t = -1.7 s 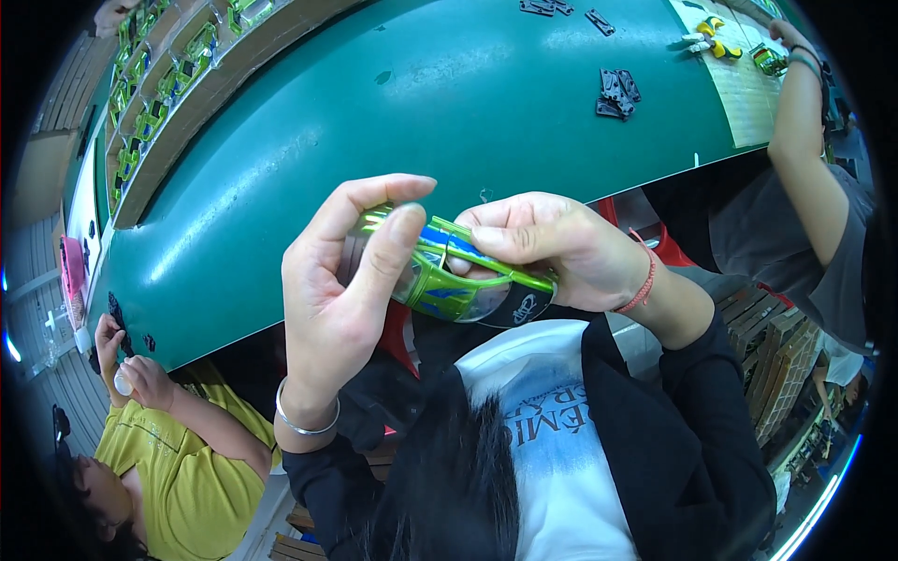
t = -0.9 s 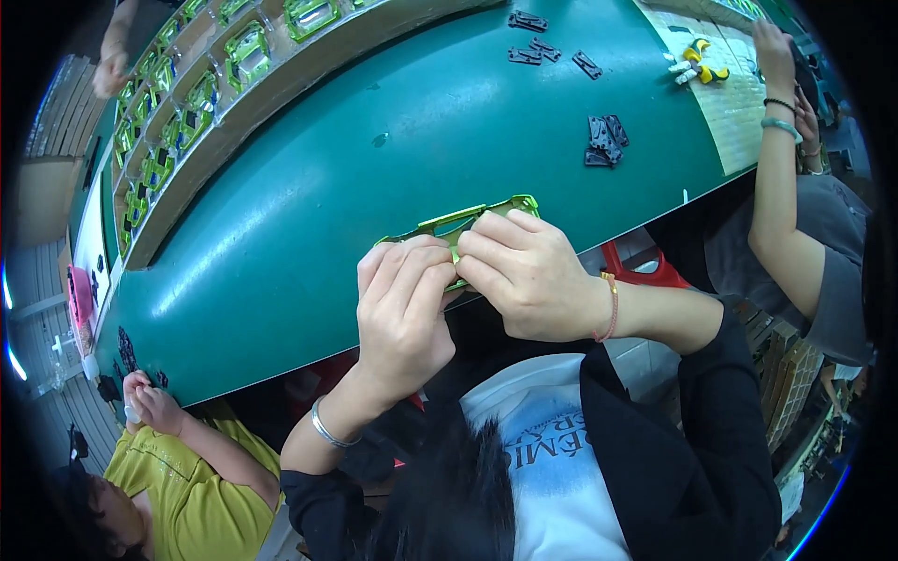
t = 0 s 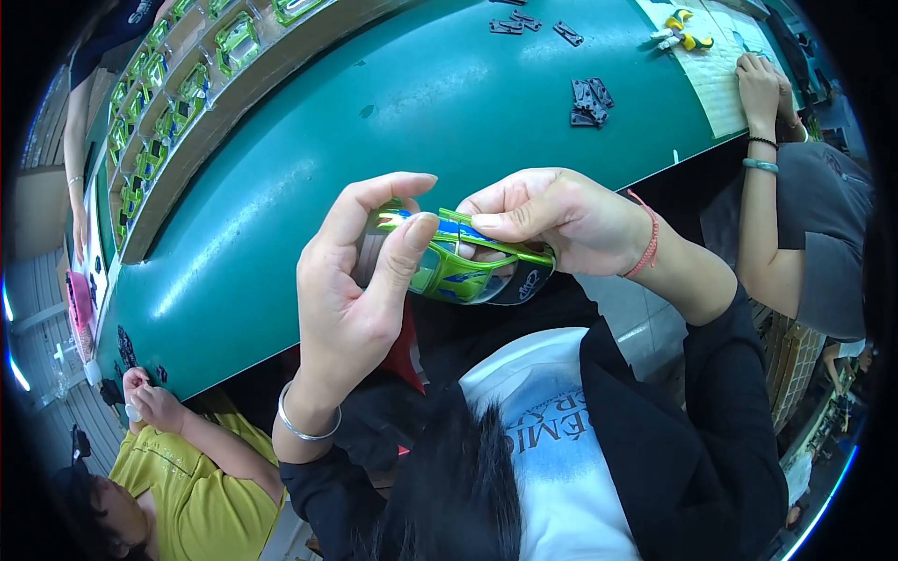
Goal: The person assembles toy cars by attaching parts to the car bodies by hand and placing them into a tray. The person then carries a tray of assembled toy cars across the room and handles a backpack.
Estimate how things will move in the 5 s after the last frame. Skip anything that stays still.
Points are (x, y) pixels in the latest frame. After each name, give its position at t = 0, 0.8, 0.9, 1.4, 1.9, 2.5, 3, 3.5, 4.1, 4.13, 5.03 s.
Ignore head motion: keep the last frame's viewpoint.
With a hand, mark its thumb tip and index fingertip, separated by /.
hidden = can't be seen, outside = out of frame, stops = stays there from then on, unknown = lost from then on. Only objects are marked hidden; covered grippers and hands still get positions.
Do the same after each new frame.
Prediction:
green toy car body: (456, 257) (456, 265) (461, 270) (459, 268) (450, 188) (439, 181) (440, 197) (449, 186) (436, 224) stops
small black plastic part: (505, 28) (505, 28) (505, 28) (505, 28) (505, 28) (458, 36) (432, 148) (458, 176) (487, 108) (497, 95) (537, 102)
left hand: (427, 226)/(421, 190) (460, 245)/(424, 174) (451, 231)/(414, 165) (436, 222)/(416, 171) (488, 50)/(483, 33) (457, 44)/(480, 27) (416, 150)/(418, 137) (443, 204)/(453, 183) (470, 106)/(476, 90) (481, 86)/(485, 75) (529, 104)/(543, 97)
right hand: (477, 217)/(451, 256) (481, 258)/(461, 280) (482, 235)/(449, 269) (479, 214)/(441, 252) (474, 235)/(474, 225) (491, 188)/(489, 162) (478, 157)/(463, 141) (479, 152)/(467, 143) (482, 186)/(463, 168) (476, 190)/(457, 173) (479, 194)/(464, 174)

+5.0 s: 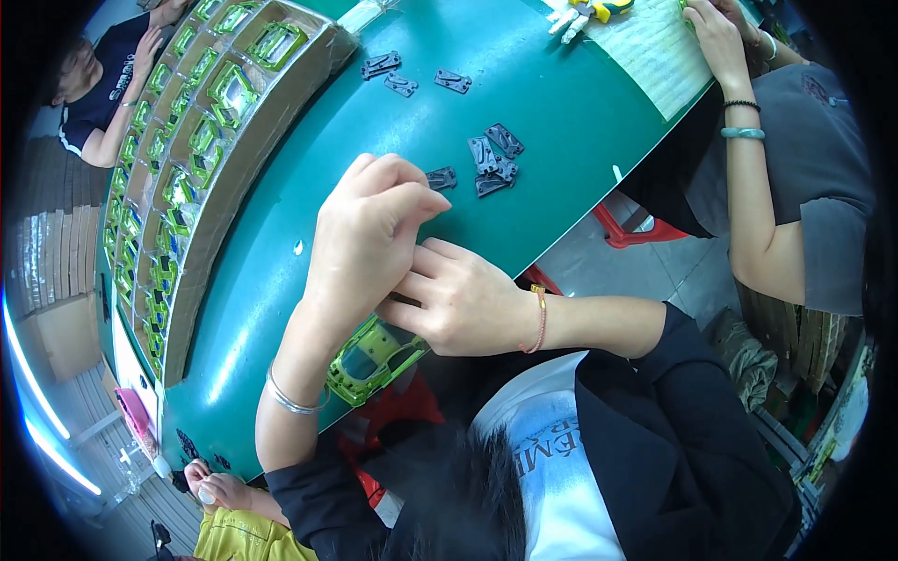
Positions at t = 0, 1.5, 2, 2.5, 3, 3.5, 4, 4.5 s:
small black plastic part: (401, 86) (401, 110) (355, 198) hidden hidden hidden hidden hidden
left hand: (428, 214)/(437, 204) (384, 115)/(381, 100) (341, 220)/(343, 203) (356, 363)/(350, 355) (354, 353)/(349, 343) (356, 349)/(354, 339) (360, 343)/(360, 344) (364, 341)/(359, 336)
right hand: (413, 312)/(393, 303) (405, 317)/(388, 305) (417, 306)/(393, 302) (394, 315)/(378, 311) (379, 307)/(378, 306) (380, 308)/(378, 307) (388, 309)/(383, 310) (395, 318)/(383, 325)

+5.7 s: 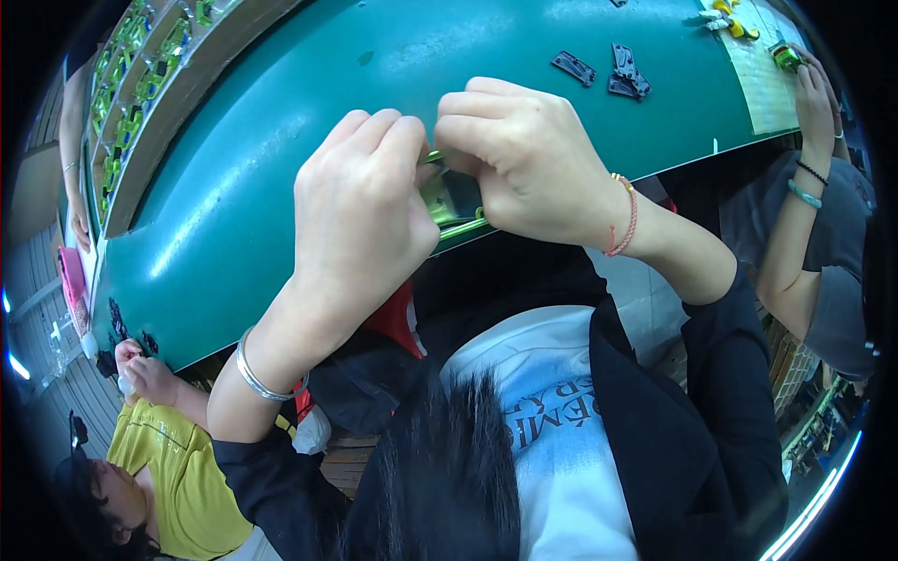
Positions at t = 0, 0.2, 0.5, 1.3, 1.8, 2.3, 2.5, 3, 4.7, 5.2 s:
green toy car body: (449, 201) (437, 209) (442, 219) (440, 224) (434, 261) (547, 151) (566, 149) (482, 298) (458, 239) (456, 254)
small black plastic part: hidden hidden hidden hidden (428, 209) (467, 200) (490, 195) hidden hidden hidden
left hand: (420, 170)/(412, 164) (399, 187)/(384, 184) (397, 198)/(407, 185) (407, 196)/(399, 191) (393, 247)/(388, 226) (226, 299)/(318, 237) (357, 274)/(367, 267) (432, 278)/(414, 252) (428, 217)/(417, 193) (415, 230)/(424, 219)
right hand: (460, 162)/(463, 160) (457, 165)/(457, 155) (444, 188)/(446, 178) (445, 192)/(442, 186) (472, 208)/(456, 196) (505, 177)/(483, 236) (519, 151)/(509, 239) (487, 267)/(466, 274) (465, 202)/(449, 183) (466, 222)/(465, 213)

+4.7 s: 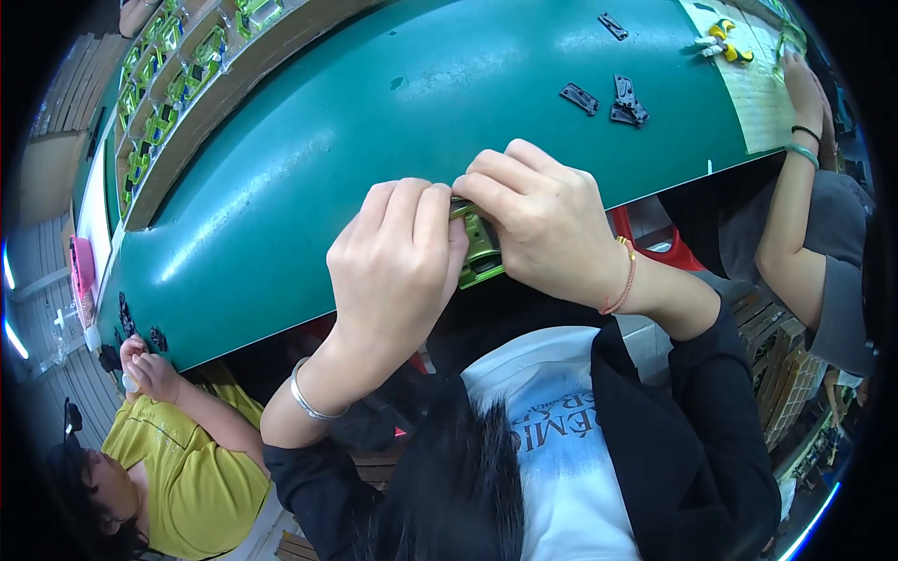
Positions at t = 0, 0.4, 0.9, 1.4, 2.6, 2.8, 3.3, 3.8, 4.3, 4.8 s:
green toy car body: (474, 245) (472, 259) (465, 258) (474, 281) (482, 362) (488, 365) (553, 250) (550, 263) (483, 386) (493, 406)
small black plastic part: hidden hidden hidden (485, 222) (479, 288) (494, 293) (498, 272) (497, 293) (495, 312) (492, 314)
left hand: (448, 225)/(440, 202) (436, 237)/(445, 226) (432, 240)/(433, 234) (439, 273)/(432, 250) (478, 294)/(463, 284) (486, 302)/(472, 296) (463, 280)/(473, 269) (446, 292)/(453, 279) (484, 334)/(464, 311) (484, 319)/(469, 305)
right hand: (481, 213)/(468, 195) (481, 231)/(481, 222) (499, 225)/(496, 213) (502, 233)/(482, 214) (489, 292)/(479, 289) (495, 300)/(485, 298) (519, 230)/(488, 314) (527, 267)/(487, 307) (515, 318)/(485, 302) (493, 346)/(454, 275)

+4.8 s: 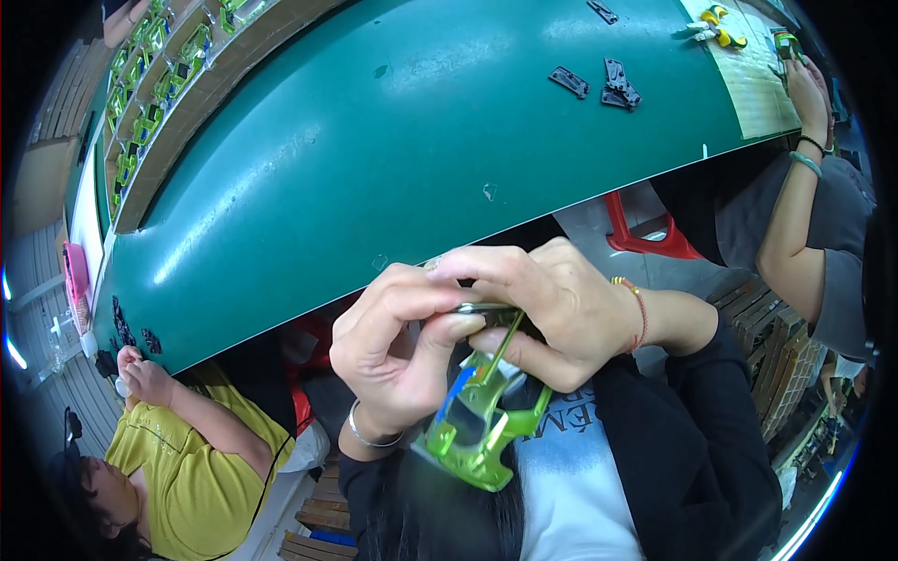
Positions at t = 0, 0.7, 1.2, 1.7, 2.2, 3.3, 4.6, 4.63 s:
green toy car body: (487, 404) (502, 376) (603, 256) (595, 279) (542, 390) (459, 314) (191, 61) (175, 40)
small black plastic part: (484, 307) (482, 298) (499, 280) (488, 287) (495, 292) hidden hidden hidden
left hand: (475, 312)/(459, 298) (491, 305)/(468, 299) (439, 274)/(476, 260) (415, 282)/(452, 285) (481, 293)/(463, 288) (530, 389)/(460, 268) (212, 131)/(175, 148) (183, 94)/(153, 117)
right hand: (486, 340)/(442, 266) (498, 312)/(489, 299) (523, 288)/(505, 346) (506, 312)/(483, 348) (491, 323)/(489, 317) (484, 301)/(433, 245) (479, 196)/(439, 111) (479, 206)/(438, 135)

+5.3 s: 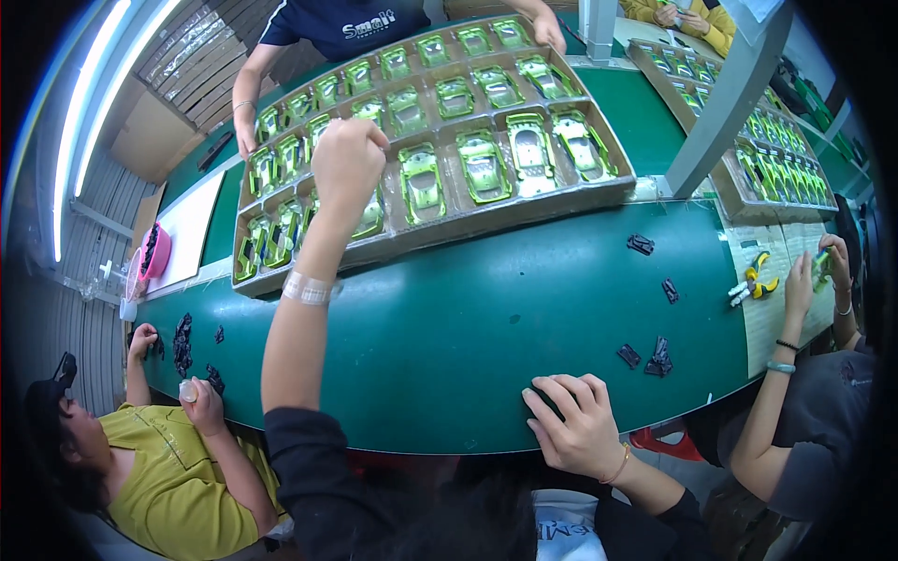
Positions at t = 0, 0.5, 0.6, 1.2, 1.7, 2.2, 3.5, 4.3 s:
black bag: hidden hidden hidden hidden hidden hidden (407, 492) (386, 535)
left hand: (370, 144)/(381, 143) (465, 456)/(462, 465) (466, 453)/(463, 462) (462, 433)/(466, 443) (464, 428)/(468, 439) (452, 443)/(449, 443) (397, 538)/(423, 535) outside
right hand: (539, 424)/(532, 397) (514, 471)/(509, 453) (516, 472)/(513, 454) (590, 484)/(591, 474) (725, 374)/(737, 373) (688, 415)/(690, 407) (788, 366)/(791, 356) (437, 539)/(430, 538)

